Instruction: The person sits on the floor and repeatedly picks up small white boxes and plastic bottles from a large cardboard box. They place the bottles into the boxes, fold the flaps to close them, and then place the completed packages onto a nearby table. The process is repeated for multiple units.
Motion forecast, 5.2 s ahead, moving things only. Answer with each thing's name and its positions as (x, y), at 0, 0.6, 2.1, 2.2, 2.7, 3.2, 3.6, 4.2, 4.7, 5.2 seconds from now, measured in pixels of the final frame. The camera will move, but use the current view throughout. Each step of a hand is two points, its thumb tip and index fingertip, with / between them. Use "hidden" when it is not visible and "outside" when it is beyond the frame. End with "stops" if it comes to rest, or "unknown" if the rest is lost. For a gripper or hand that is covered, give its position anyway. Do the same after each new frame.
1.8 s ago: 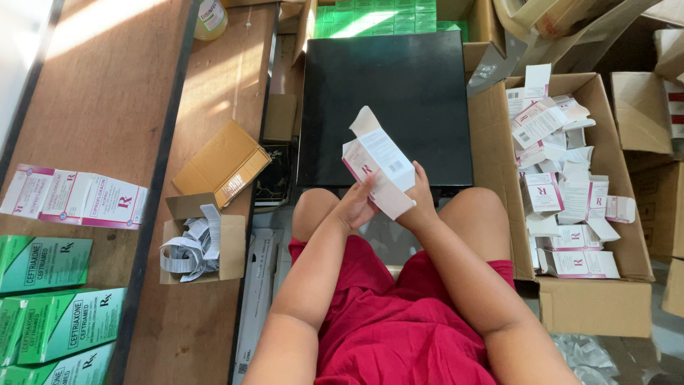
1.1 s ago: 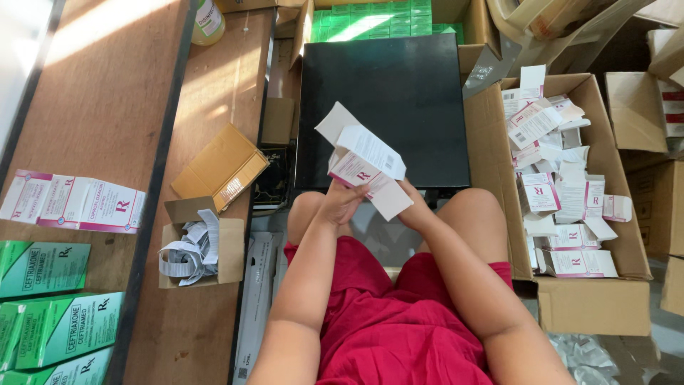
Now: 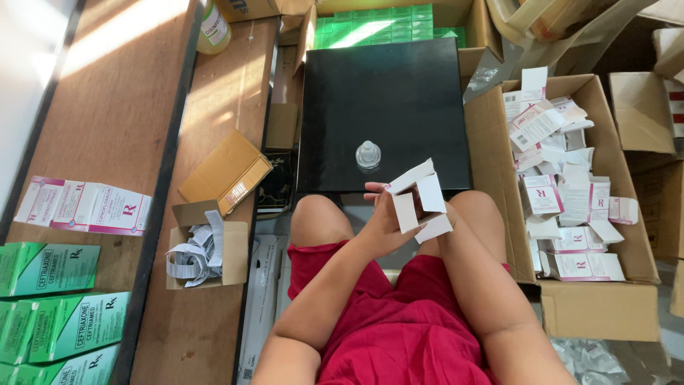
white and pink medicine box: (417, 201) (361, 176) (342, 169) (344, 167) (348, 169) (339, 172) (366, 167) (410, 144) (394, 137) (394, 137)
clear plastic bottle: (368, 156) (368, 156) (368, 156) (368, 156) (368, 156) (368, 156) (368, 156) (368, 156) (357, 147) (402, 183)
folded white paper leaflet: hidden hidden (386, 192) (387, 186) (397, 173) (373, 201) (396, 213) (422, 180) (436, 164) (403, 162)
left hand: (424, 227)/(418, 188) (371, 202)/(373, 183) (339, 184)/(354, 167) (329, 181)/(354, 167) (323, 175)/(370, 171) (341, 175)/(365, 172) (366, 185)/(358, 164) (376, 181)/(343, 143) (370, 160)/(353, 136) (402, 197)/(386, 165)
right hand: (405, 183)/(373, 188) (376, 212)/(368, 198) (379, 190)/(380, 183) (376, 189)/(383, 183) (404, 185)/(400, 165) (363, 207)/(370, 197) (382, 194)/(387, 175) (405, 169)/(421, 138) (445, 156)/(451, 142) (412, 156)/(418, 152)

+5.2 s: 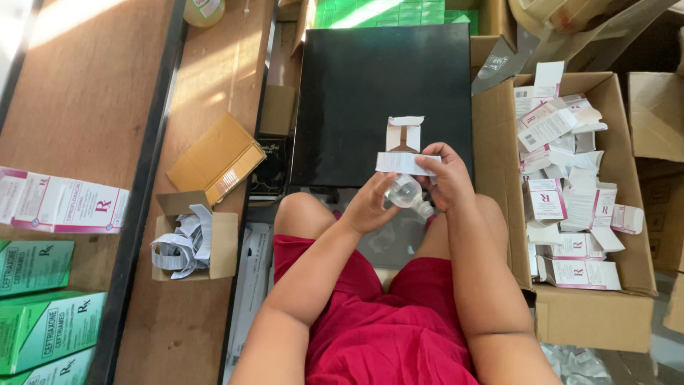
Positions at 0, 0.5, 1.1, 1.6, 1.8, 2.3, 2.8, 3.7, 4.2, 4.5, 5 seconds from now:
clear plastic bottle: (407, 196) (412, 189) (395, 164) (447, 137) (464, 132) (405, 139) (409, 135) (399, 145) (403, 152) (407, 157) (402, 148)
folded white paper leaflet: (407, 164) (397, 174) (379, 162) (439, 137) (468, 133) (398, 150) (401, 144) hidden hidden hidden hidden
left hand: (405, 202)/(390, 171) (404, 200)/(405, 172) (386, 174)/(373, 163) (389, 164)/(386, 141) (404, 163)/(398, 128) (403, 165)/(388, 141) (402, 165)/(384, 140) (404, 169)/(385, 133) (403, 177)/(391, 140) (406, 182)/(395, 143) (402, 175)/(395, 143)
right hand: (418, 158)/(425, 154) (411, 160)/(412, 156) (377, 176)/(398, 153) (436, 150)/(449, 129) (467, 149)/(464, 123) (405, 168)/(408, 130) (404, 162)/(412, 127) (406, 165)/(401, 137) (402, 170)/(407, 146) (408, 179)/(408, 149) (402, 176)/(409, 144)

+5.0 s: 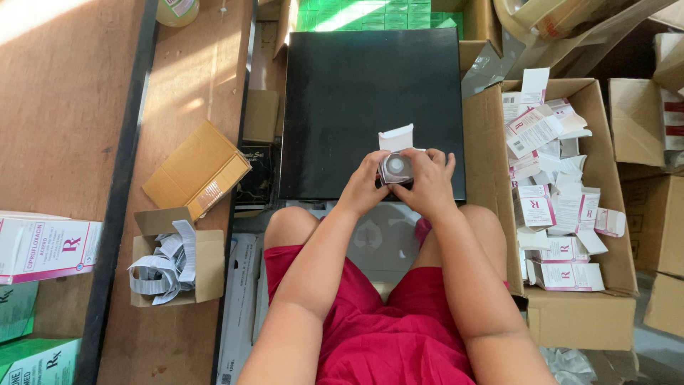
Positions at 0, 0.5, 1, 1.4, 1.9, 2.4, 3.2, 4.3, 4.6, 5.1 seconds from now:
white and pink medicine box: (397, 158) (395, 155) (398, 155) (398, 165) (394, 158) (367, 174) (39, 246) hidden hidden hidden
left hand: (394, 186)/(387, 154) (388, 182)/(386, 157) (391, 181)/(384, 158) (389, 182)/(382, 142) (385, 176)/(383, 144) (370, 189)/(359, 173) (53, 255)/outside (404, 245)/(406, 215) (408, 226)/(410, 218) (401, 225)/(402, 218)
right hand: (394, 188)/(402, 156) (379, 187)/(396, 156) (435, 146)/(435, 136) (402, 166)/(403, 145) (395, 168)/(390, 159) (421, 150)/(421, 145) (374, 183)/(376, 169) (496, 201)/(500, 197) (543, 254)/(569, 251) (543, 210)/(545, 219)

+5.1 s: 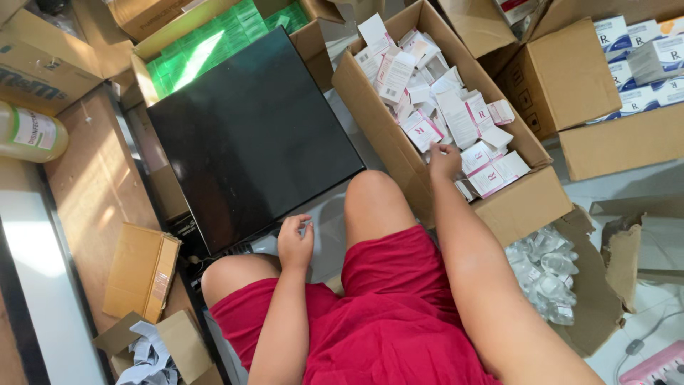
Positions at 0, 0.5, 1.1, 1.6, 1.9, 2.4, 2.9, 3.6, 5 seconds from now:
white and pink medicine box: (422, 132) (313, 188) (309, 221) (303, 235) (310, 224) (311, 210) (316, 219) (299, 214) (326, 219)
left hand: (310, 224)/(308, 218) (275, 221)/(285, 198) (274, 224)/(289, 211) (269, 221)/(270, 223) (272, 221)/(273, 220) (281, 238)/(295, 222) (290, 237)/(289, 218) (316, 243)/(288, 207) (334, 244)/(300, 213)
right hand: (429, 139)/(437, 144) (339, 203)/(341, 198) (317, 254)/(307, 230) (323, 273)/(320, 253) (311, 234)/(303, 225) (323, 228)/(310, 217) (329, 230)/(318, 220) (313, 221)/(300, 211) (316, 219)/(311, 197)

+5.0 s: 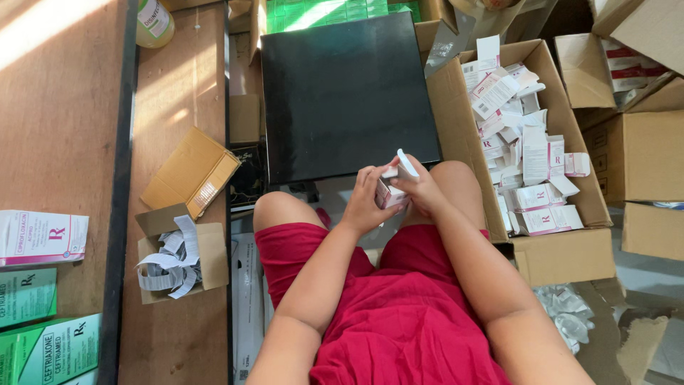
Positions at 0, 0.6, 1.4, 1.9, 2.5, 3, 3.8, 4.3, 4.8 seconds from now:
white and pink medicine box: (394, 185) (389, 182) (354, 171) (371, 181) (407, 157) (426, 182) (362, 152) (317, 124) (323, 122)
clear plastic bottle: hidden hidden hidden hidden hidden hidden hidden (444, 165) (359, 118)
left hand: (400, 207)/(384, 167) (395, 197)/(377, 162) (326, 160)/(353, 158) (352, 162)/(370, 168) (403, 208)/(375, 153) (422, 189)/(415, 168) (345, 141)/(352, 134) (303, 118)/(306, 119) (314, 127)/(307, 125)
right hand: (392, 179)/(391, 160) (391, 180)/(388, 160) (379, 198)/(372, 182) (381, 200)/(375, 185) (397, 188)/(399, 177) (539, 257)/(559, 252) (452, 317)/(471, 309) (458, 168)/(453, 144) (378, 102)/(363, 105)

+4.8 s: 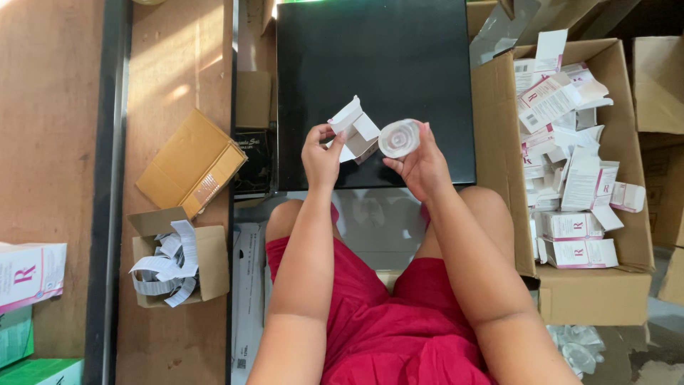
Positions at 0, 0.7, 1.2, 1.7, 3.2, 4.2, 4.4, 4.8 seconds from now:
white and pink medicine box: (354, 130) (359, 134) (370, 138) (374, 143) (390, 139) (382, 138) (363, 152) (3, 293)
clear plastic bottle: (400, 139) (408, 138) (376, 148) (373, 145) hidden hidden hidden hidden
left hand: (343, 136)/(334, 131) (364, 157)/(347, 124) (375, 167)/(360, 130) (377, 159)/(347, 130) (382, 163)/(375, 135) (384, 154)/(378, 134) (366, 169)/(358, 147) (45, 292)/outside
right hand: (427, 125)/(406, 122) (429, 124)/(419, 122) (380, 153)/(380, 129) (376, 155)/(381, 127) (402, 132)/(401, 116) (392, 143)/(392, 123) (414, 131)/(413, 115) (373, 164)/(373, 149)

